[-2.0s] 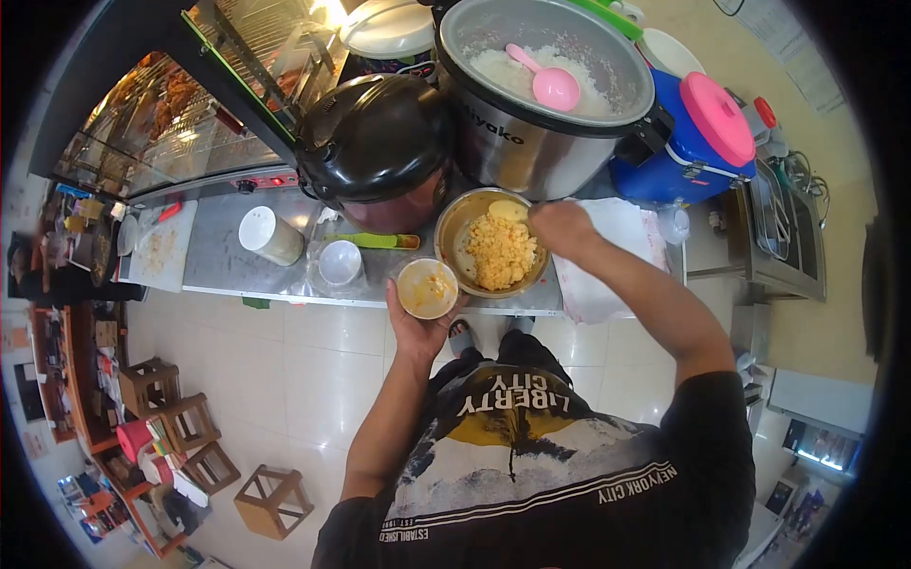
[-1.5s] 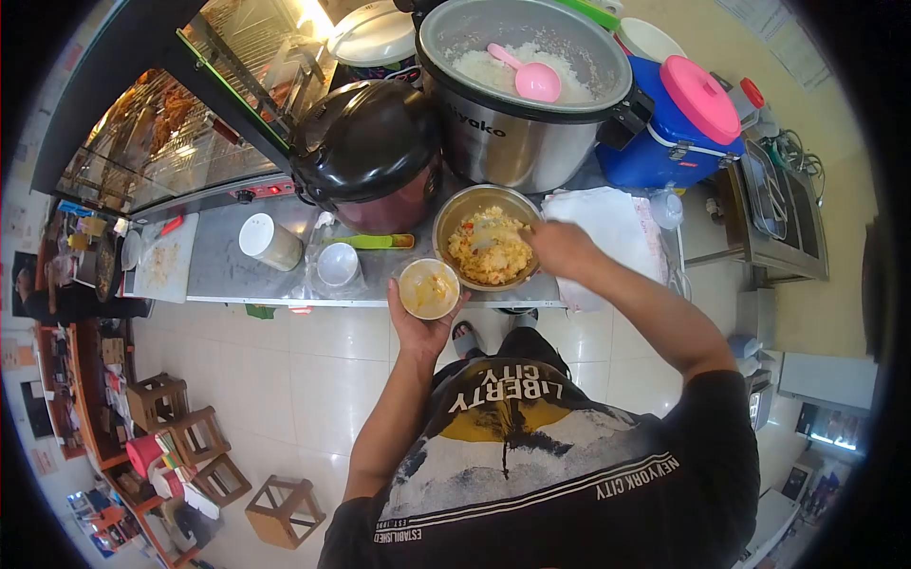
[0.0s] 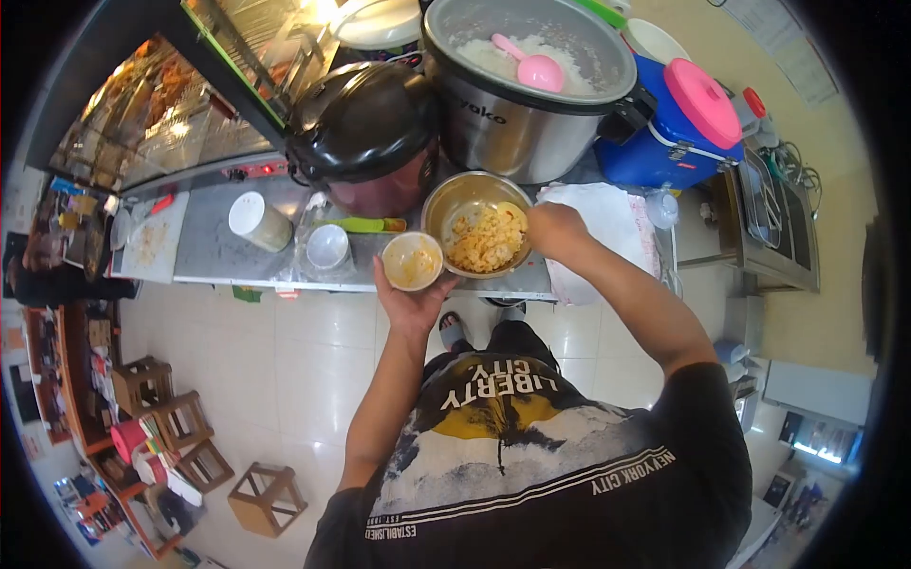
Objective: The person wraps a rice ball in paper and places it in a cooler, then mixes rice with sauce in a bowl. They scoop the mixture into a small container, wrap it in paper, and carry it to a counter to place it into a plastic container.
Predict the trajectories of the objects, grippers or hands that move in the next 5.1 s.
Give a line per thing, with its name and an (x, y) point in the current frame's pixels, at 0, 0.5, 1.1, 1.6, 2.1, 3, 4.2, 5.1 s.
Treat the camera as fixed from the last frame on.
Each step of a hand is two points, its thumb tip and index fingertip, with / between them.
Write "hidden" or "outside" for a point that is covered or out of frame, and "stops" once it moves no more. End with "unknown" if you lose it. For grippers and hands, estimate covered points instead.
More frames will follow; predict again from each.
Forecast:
cream rice paddle: (511, 216) (493, 262) (493, 254) (482, 219) (488, 212) (489, 265) (484, 238) (488, 220)
small plastic mold cup: (413, 262) (432, 250) (399, 259) (464, 218) (413, 280) (409, 273) (461, 231) (457, 236)
left hand: (376, 260)/(417, 237) (392, 247)/(433, 227) (368, 250)/(403, 232) (434, 199)/(463, 198) (383, 272)/(416, 257) (377, 265)/(410, 252) (430, 208)/(469, 209) (404, 215)/(467, 213)
right hand: (536, 229)/(537, 232) (519, 276)/(517, 276) (520, 253)/(520, 258) (532, 247)/(526, 233) (526, 233)/(522, 233) (528, 269)/(525, 275) (529, 259)/(527, 264) (537, 241)/(537, 248)

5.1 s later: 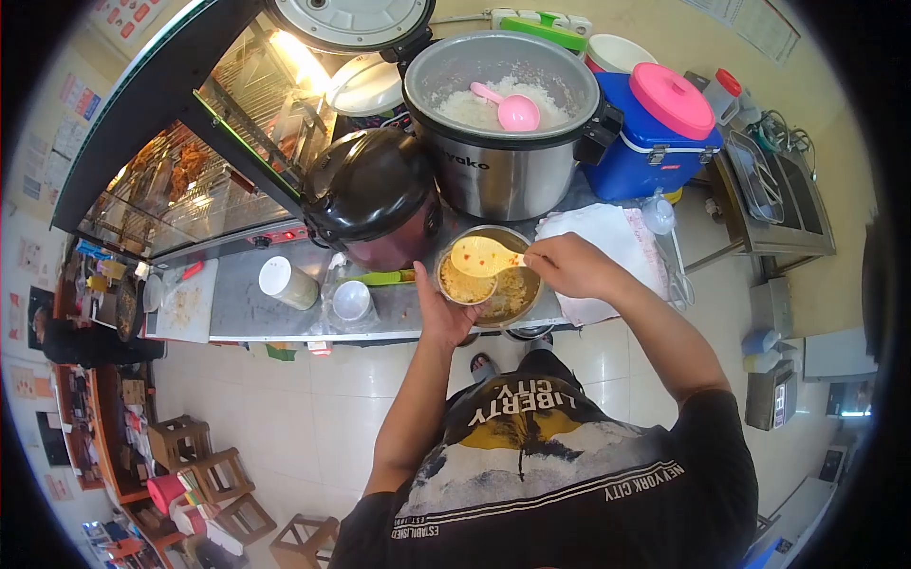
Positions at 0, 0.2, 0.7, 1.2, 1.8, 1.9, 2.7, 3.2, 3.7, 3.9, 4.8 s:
cream rice paddle: (487, 257) (473, 278) (475, 264) (490, 250) stops
small plastic mold cup: (465, 277) (458, 278) (405, 316) (606, 287) (590, 263) (601, 241) (487, 290) stops
white wrapping paper sheet: (599, 253) (599, 253) (599, 253) (599, 253) (599, 253) (599, 253) (604, 256) (619, 259) (605, 284) (615, 276) (620, 275)
left hand: (412, 263)/(469, 254) (404, 270)/(455, 254) (367, 321)/(403, 287) (590, 283)/(578, 268) (598, 314)/(593, 296) (599, 317)/(594, 300) (591, 292)/(589, 290) (599, 314)/(602, 306) (576, 285)/(564, 284) (626, 293)/(615, 267) (615, 279)/(594, 256)
right hand: (529, 269)/(532, 275) (518, 276)/(523, 280) (510, 265)/(511, 266) (629, 248)/(605, 253) (603, 270)/(600, 229) (609, 255)/(616, 215) (629, 287)/(626, 272) (668, 288)/(666, 283) (641, 253)/(642, 254) (616, 238)/(613, 228) (651, 284)/(644, 267)

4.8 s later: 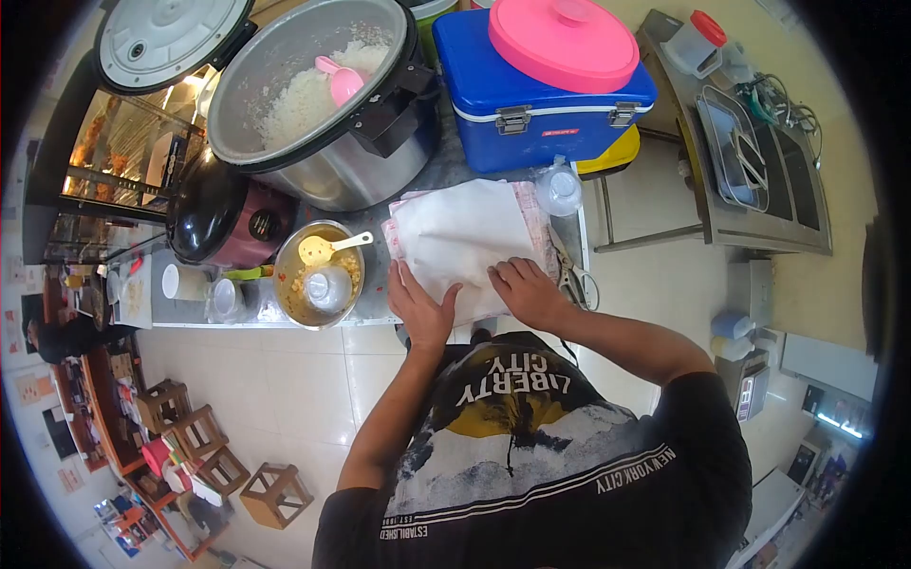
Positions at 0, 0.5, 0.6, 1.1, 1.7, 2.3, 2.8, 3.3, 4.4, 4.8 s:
white wrapping paper sheet: (470, 276) (479, 267) (481, 265) (480, 263) (480, 259) (457, 288) (356, 342) (292, 340) (294, 403) (284, 411)
clear plastic cup: (558, 191) (558, 191) (558, 191) (558, 191) (558, 191) (558, 191) (554, 180) (482, 235) (219, 305) (214, 304)
left hand: (457, 283)/(423, 258) (449, 274)/(451, 275) (450, 267)/(451, 265) (454, 260)/(452, 260) (472, 248)/(462, 261) (441, 278)/(457, 272) (334, 343)/(346, 328) (265, 344)/(282, 326) (272, 400)/(286, 393) (262, 410)/(278, 402)
right hand: (506, 293)/(498, 271) (509, 287)/(512, 280) (509, 279)/(513, 272) (510, 257)/(512, 250) (499, 276)/(500, 266) (480, 254)/(464, 260) (540, 185)/(572, 161) (488, 224)/(465, 209) (208, 331)/(191, 300) (195, 327)/(182, 301)

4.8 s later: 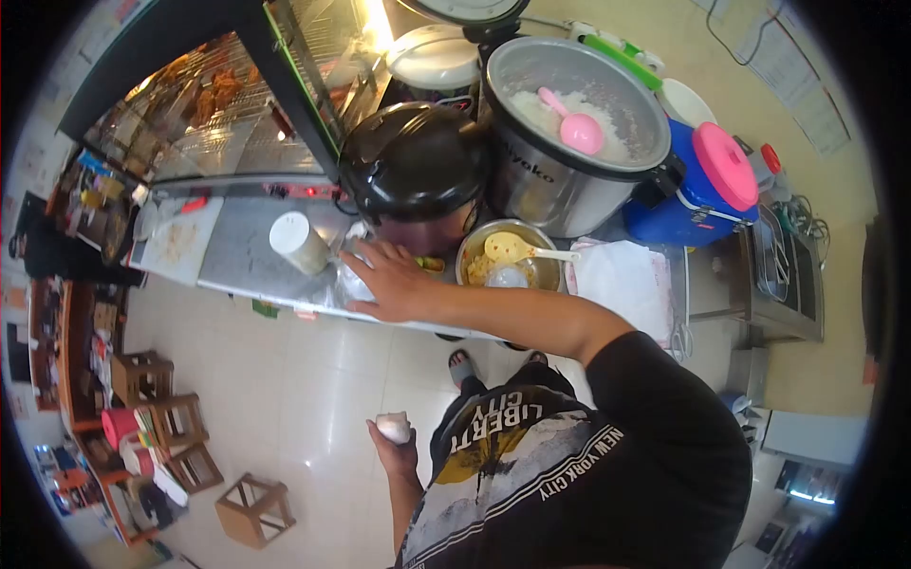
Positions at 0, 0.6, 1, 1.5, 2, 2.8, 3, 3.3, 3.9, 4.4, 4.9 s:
white wrapping paper sheet: (394, 427) (393, 329) (418, 22) outside (485, 8) (471, 185) (461, 240) (694, 228) hidden hidden hidden
pink rice scoop: (576, 129) (576, 129) (587, 143) (640, 125) (681, 123) (645, 48) (590, 64) (579, 70) stops
large rice cooker lid: (463, 7) (463, 7) (463, 7) outside outside (576, 106) stops
round pink lid: (725, 165) (725, 165) (725, 165) (725, 165) (725, 165) (725, 165) (725, 165) (725, 165) (725, 165) (725, 165) (683, 96)
left hand: (366, 422)/(388, 415) (349, 294)/(368, 289) outside/(420, 4) outside outside (489, 140)/(490, 159) (443, 182)/(466, 199) (669, 188)/(635, 167) (642, 317)/(628, 282) (637, 316)/(629, 280) (603, 320)/(586, 305)
right hand: (360, 297)/(351, 257) (568, 94)/(566, 94) (562, 97)/(562, 91) (683, 112)/(681, 103) (746, 141)/(746, 137) (729, 52)/(728, 48) (596, 110)/(596, 79) (710, 240)/(694, 171) (690, 108)/(688, 86) (728, 127)/(716, 111) (685, 78)/(684, 69)

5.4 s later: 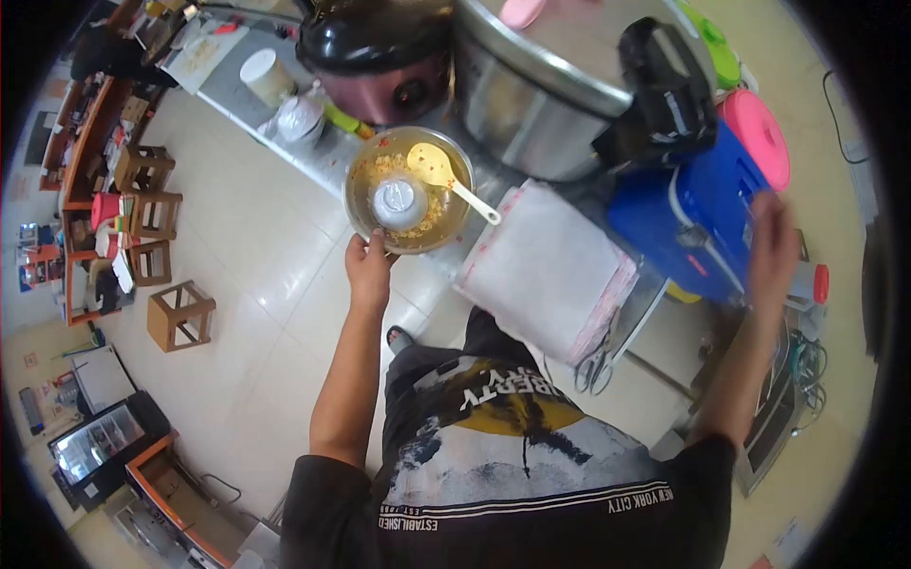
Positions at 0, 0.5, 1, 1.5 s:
cream rice paddle: (436, 169) (378, 329) (456, 236) (477, 187)
small plastic mold cup: (399, 201) (355, 349) (425, 241) (454, 194)
steel mixing bowl: (408, 191) (361, 346) (432, 240) (461, 191)
left hand: (375, 232)/(383, 232) (337, 364)/(339, 364) (374, 359)/(375, 359) (385, 453)/(384, 460)
right hand: (748, 203)/(748, 198) (407, 353)/(404, 351) (444, 268)/(447, 262) (472, 197)/(473, 205)

